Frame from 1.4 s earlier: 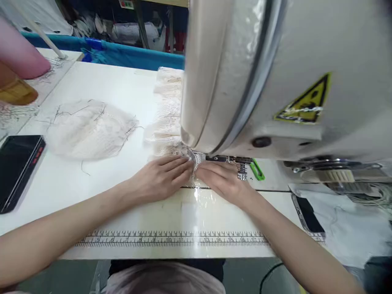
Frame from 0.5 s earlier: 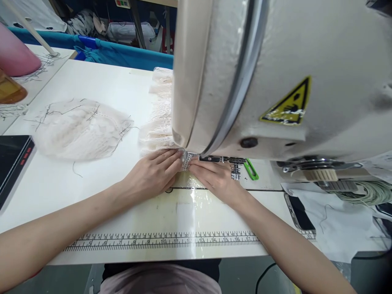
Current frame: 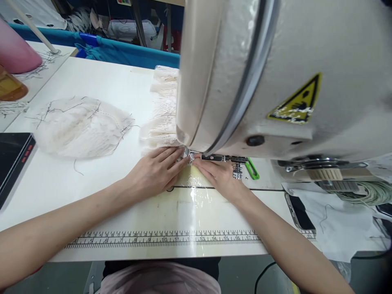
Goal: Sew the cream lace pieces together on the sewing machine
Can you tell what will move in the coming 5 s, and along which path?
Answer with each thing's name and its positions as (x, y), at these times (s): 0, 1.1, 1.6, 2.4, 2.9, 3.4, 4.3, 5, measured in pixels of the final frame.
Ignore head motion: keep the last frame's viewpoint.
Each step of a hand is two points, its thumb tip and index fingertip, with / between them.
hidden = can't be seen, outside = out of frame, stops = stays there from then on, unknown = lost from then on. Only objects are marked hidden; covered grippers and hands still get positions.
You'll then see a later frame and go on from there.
cream lace piece: hidden hidden hidden hidden (72, 123) (37, 112) (170, 190) (176, 193)
left hand: (180, 169)/(188, 159) (182, 169)/(188, 158) (182, 167)/(187, 156) (182, 170)/(185, 154) (102, 137)/(107, 144) outside (172, 156)/(172, 154) (186, 173)/(193, 166)
right hand: (198, 165)/(191, 163) (196, 169)/(191, 159) (194, 171)/(190, 159) (199, 166)/(194, 158) (199, 166)/(199, 163) (203, 166)/(196, 163) (208, 158)/(202, 153) (206, 160)/(198, 156)

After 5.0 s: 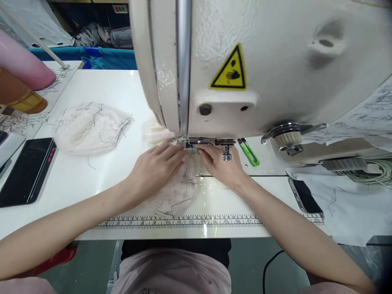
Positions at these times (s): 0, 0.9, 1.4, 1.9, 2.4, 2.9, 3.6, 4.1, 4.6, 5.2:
cream lace piece: (175, 181) (178, 181) (169, 178) (177, 180) (177, 177) (175, 177) (175, 176) (175, 162) stops
left hand: (182, 161)/(189, 155) (175, 171)/(181, 176) unknown
right hand: (202, 150)/(195, 147) (208, 155)/(188, 154) (204, 156)/(188, 155) unknown

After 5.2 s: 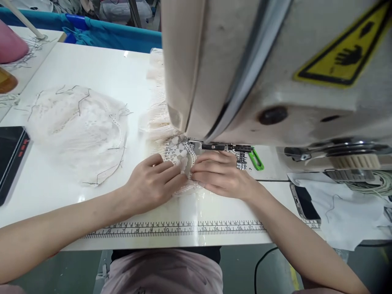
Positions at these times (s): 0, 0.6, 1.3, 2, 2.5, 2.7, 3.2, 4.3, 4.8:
cream lace piece: (178, 162) (176, 156) (178, 154) (171, 152) (172, 148) (171, 148) (173, 148) (173, 146) (172, 144)
left hand: (179, 174)/(181, 180) (182, 179)/(190, 174) (185, 175)/(194, 166) (178, 170)/(181, 168) (174, 163)/(181, 160) (176, 163)/(184, 156) (178, 166)/(191, 154) (176, 165)/(185, 156) (176, 165)/(184, 152)
right hand: (199, 176)/(192, 176) (199, 173)/(193, 174) (202, 169)/(194, 167) (193, 171)/(185, 170) (195, 165)/(185, 166) (199, 162)/(188, 165) (201, 160)/(191, 161) (202, 157)/(190, 155) (195, 161)/(188, 164)

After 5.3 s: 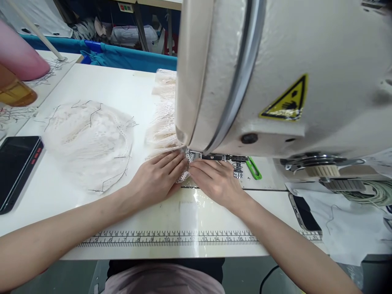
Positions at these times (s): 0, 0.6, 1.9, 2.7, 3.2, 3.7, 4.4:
cream lace piece: (173, 151) (173, 150) (172, 146) (170, 145) (168, 143) stops
right hand: (199, 170)/(192, 171) (202, 167)/(197, 165) (199, 167)/(191, 170) (199, 169)/(189, 170) (203, 166)/(193, 168) (203, 166)/(193, 164) (199, 166)/(192, 159)

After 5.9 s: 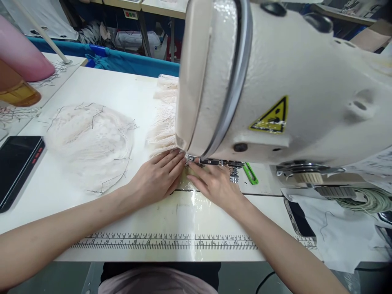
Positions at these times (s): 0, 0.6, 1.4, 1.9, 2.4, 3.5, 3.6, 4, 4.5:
cream lace piece: (165, 143) (165, 141) (178, 140) (178, 140) (178, 140) hidden hidden hidden hidden
cream lace piece: (96, 155) (96, 155) (96, 155) (115, 182) (93, 220) (172, 206) (172, 206) (173, 199) (175, 186)
bunch of cream lace pieces: (167, 94) (167, 94) (169, 98) (168, 103) (168, 103) hidden hidden hidden hidden
left hand: (181, 174)/(186, 163) (181, 173)/(187, 160) (182, 118)/(182, 105) (117, 209)/(131, 190) (55, 237)/(77, 226) (184, 174)/(179, 170) (183, 171)/(178, 171) (183, 164)/(183, 159) (184, 178)/(191, 165)
right hand: (190, 176)/(190, 164) (193, 174)/(194, 163) (202, 173)/(199, 161) (197, 174)/(195, 165) (197, 173)/(195, 168) (195, 186)/(190, 168) (195, 186)/(190, 168) (201, 178)/(192, 179) (198, 178)/(192, 173)

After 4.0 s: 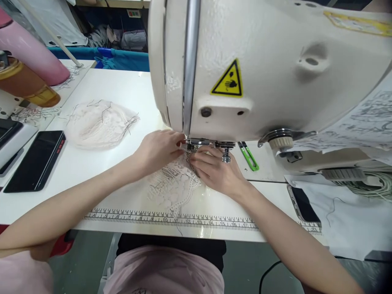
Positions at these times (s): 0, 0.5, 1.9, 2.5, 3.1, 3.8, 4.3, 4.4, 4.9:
cream lace piece: (173, 183) (175, 171) (177, 169) (176, 158) (177, 151) (177, 157) (179, 156) stops
left hand: (182, 151)/(183, 147) (183, 163)/(190, 152) (179, 167)/(190, 158) (167, 175)/(170, 163) (177, 154)/(178, 161) (178, 159)/(191, 153) (183, 162)/(191, 152) stops
right hand: (198, 163)/(191, 165) (196, 164)/(191, 159) (202, 160)/(192, 160) (195, 167)/(188, 167) (197, 160)/(189, 163) (193, 161)/(185, 164) (195, 161)/(188, 162) (196, 161)/(190, 162) (198, 158)/(192, 156)

